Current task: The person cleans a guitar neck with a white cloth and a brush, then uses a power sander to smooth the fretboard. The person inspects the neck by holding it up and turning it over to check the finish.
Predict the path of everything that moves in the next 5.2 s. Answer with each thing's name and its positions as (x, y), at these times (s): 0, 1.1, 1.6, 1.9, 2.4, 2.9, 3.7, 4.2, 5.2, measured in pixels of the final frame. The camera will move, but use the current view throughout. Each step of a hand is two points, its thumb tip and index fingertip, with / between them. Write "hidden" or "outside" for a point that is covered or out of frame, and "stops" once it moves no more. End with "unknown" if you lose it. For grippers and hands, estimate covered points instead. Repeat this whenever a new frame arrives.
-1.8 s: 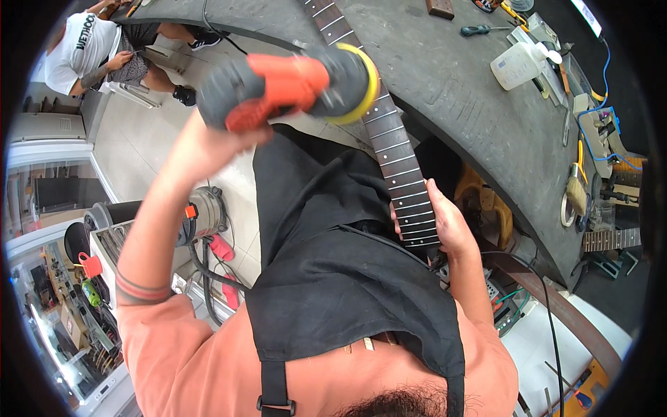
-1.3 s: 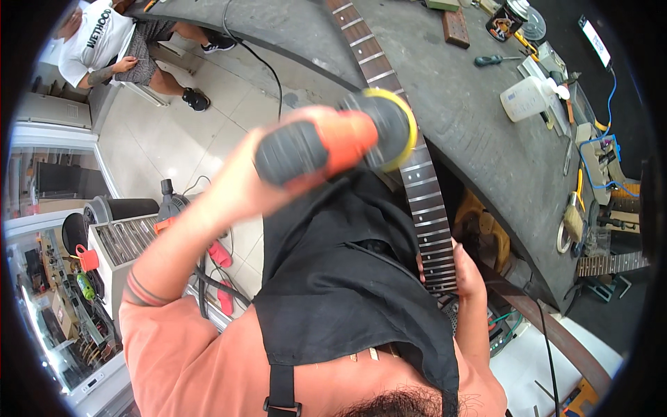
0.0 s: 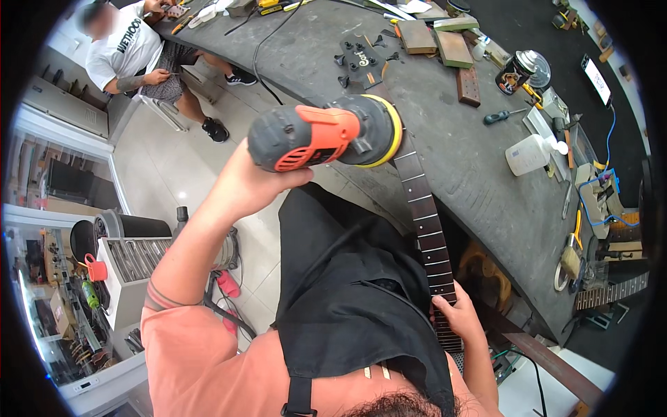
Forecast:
orange and black power sander with yellow pad: (323, 136) (349, 140) (345, 138) (350, 152) (368, 177) (377, 223) (388, 239) (366, 177) (276, 36)
guitar neck with dark fretboard and black headstock: (416, 188) (405, 200) (404, 196) (407, 201) (410, 208) (417, 233) (419, 250) (414, 218) (456, 152)
left hand: (311, 167)/(308, 138) (335, 178)/(340, 144) (323, 187)/(328, 147) (328, 195)/(339, 162) (345, 214)/(364, 178) (362, 253)/(375, 210) (366, 268)/(384, 222) (340, 218)/(348, 185) (274, 61)/(256, 35)
right hand: (433, 298)/(435, 286) (423, 301)/(425, 289) (422, 302)/(424, 288) (421, 301)/(423, 288) (422, 300)/(424, 287) (421, 299)/(423, 288) (419, 299)/(421, 286) (419, 298)/(420, 284) (448, 307)/(454, 285)

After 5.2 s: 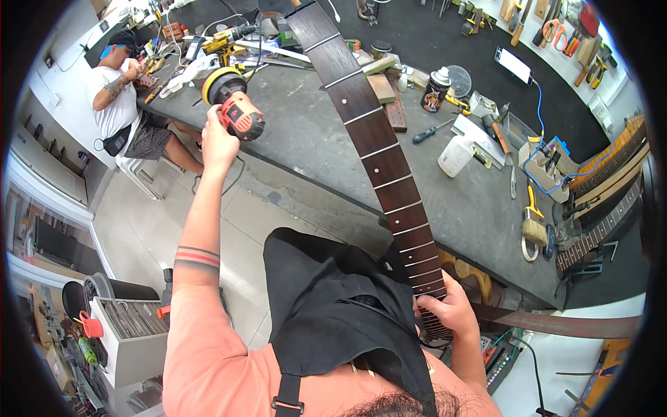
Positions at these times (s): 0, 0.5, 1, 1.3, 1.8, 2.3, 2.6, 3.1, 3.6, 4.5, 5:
orange and black power sander with yellow pad: (236, 106) (262, 103) (258, 85) (253, 109) (258, 127) stops
guitar neck with dark fretboard and black headstock: (388, 172) (368, 159) (310, 173) (265, 183) (186, 234) (181, 274) (186, 263) (219, 249) (213, 266) (215, 268) (207, 273)
left hand: (236, 128)/(219, 106) (254, 121)/(246, 100) (262, 114)/(254, 103) (244, 136)/(229, 106) (109, 202)/(109, 204) (84, 263)/(92, 275) (82, 267)/(92, 284) (94, 256)/(96, 261) (80, 297)/(77, 285) (91, 277)/(98, 279) (101, 269)/(109, 274)
right hand: (417, 300)/(417, 281) (404, 282)/(401, 261) (373, 267)/(363, 237) (329, 246)/(319, 226) (233, 263)/(223, 231) (258, 211)/(245, 204) (327, 269)/(319, 198) (339, 255)/(337, 199) (332, 259)/(324, 204) (337, 270)/(330, 266) (330, 280)/(317, 246)

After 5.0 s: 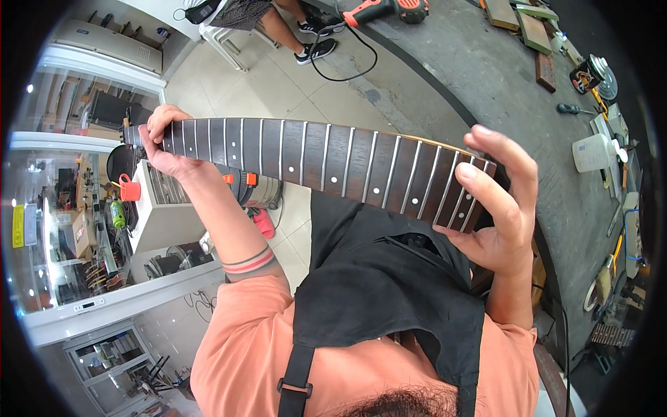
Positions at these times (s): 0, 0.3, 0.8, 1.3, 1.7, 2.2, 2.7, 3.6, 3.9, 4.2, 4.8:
guitar neck with dark fretboard and black headstock: (276, 149) (277, 151) (266, 137) (289, 150) (299, 155) (289, 138) (283, 145) (243, 159) (231, 167) (250, 158) (243, 172)
left hand: (141, 128)/(150, 135) (137, 131)/(147, 139) (148, 119)/(153, 110) (128, 144)/(144, 138) (133, 153)/(149, 153) (118, 147)/(131, 135) (113, 166)/(122, 153) (90, 192)/(100, 170) (76, 217)/(81, 184) (145, 170)/(120, 139) (226, 216)/(132, 133)
right hand: (435, 217)/(458, 170) (436, 211)/(458, 160) (409, 179)/(424, 142) (456, 169)/(442, 150) (491, 155)/(465, 158) (456, 139)/(435, 134) (471, 125)/(426, 142) (482, 133)/(447, 149) (475, 135)/(450, 149) (474, 144)/(462, 126) (484, 145)/(470, 126)

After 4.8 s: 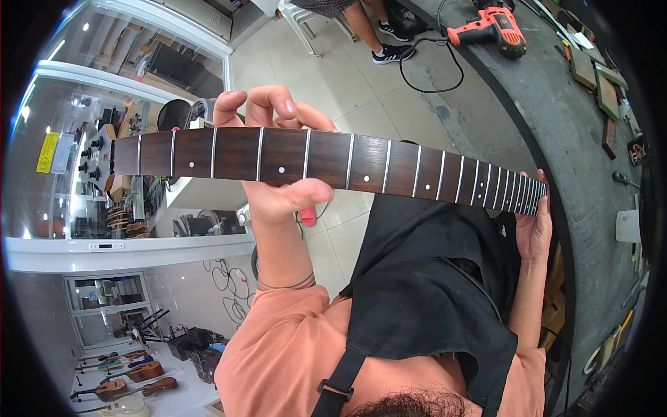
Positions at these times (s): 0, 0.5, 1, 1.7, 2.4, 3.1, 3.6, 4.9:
guitar neck with dark fretboard and black headstock: (333, 160) (338, 172) (340, 159) (363, 141) (424, 153) (606, 225) (583, 206) (620, 214)
left hand: (332, 204)/(232, 82) (330, 223)/(257, 105) (327, 207)/(314, 108) (181, 120)/(247, 56) (176, 41)/(222, 25) (600, 125)/(600, 137) (512, 52)/(512, 56) (579, 170)/(584, 163)
right hand: (547, 193)/(537, 171) (550, 192)/(539, 169) (538, 190)/(525, 174) (365, 173)/(385, 130) (485, 235)/(507, 210) (574, 336)/(590, 340) (580, 315)/(599, 313) (593, 183)/(588, 177)

